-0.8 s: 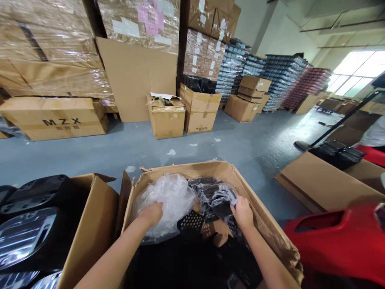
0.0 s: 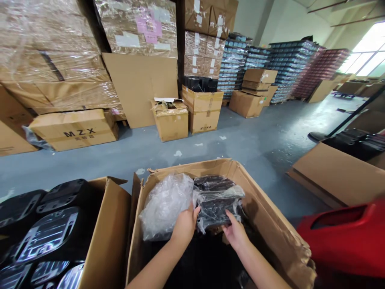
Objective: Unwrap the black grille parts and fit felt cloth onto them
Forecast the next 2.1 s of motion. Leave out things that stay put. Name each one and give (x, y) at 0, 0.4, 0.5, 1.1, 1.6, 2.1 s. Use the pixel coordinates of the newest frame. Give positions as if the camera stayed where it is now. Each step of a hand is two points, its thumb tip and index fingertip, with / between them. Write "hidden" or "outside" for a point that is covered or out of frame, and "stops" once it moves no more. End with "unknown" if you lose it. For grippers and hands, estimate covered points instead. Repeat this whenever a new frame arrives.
plastic-wrapped bundle of black grille parts: (217, 202) (219, 202) (219, 201) (223, 200) (225, 204) (223, 200)
left hand: (199, 208)/(198, 209) (215, 217)/(211, 222) (216, 220)/(214, 227) (223, 230)/(229, 229) (224, 218)/(223, 220) (236, 219)/(233, 224)
right hand: (225, 211)/(226, 209) (226, 226)/(227, 228) (226, 228)/(226, 230) (232, 223)/(231, 230) (240, 247)/(241, 256) (245, 212)/(238, 203)

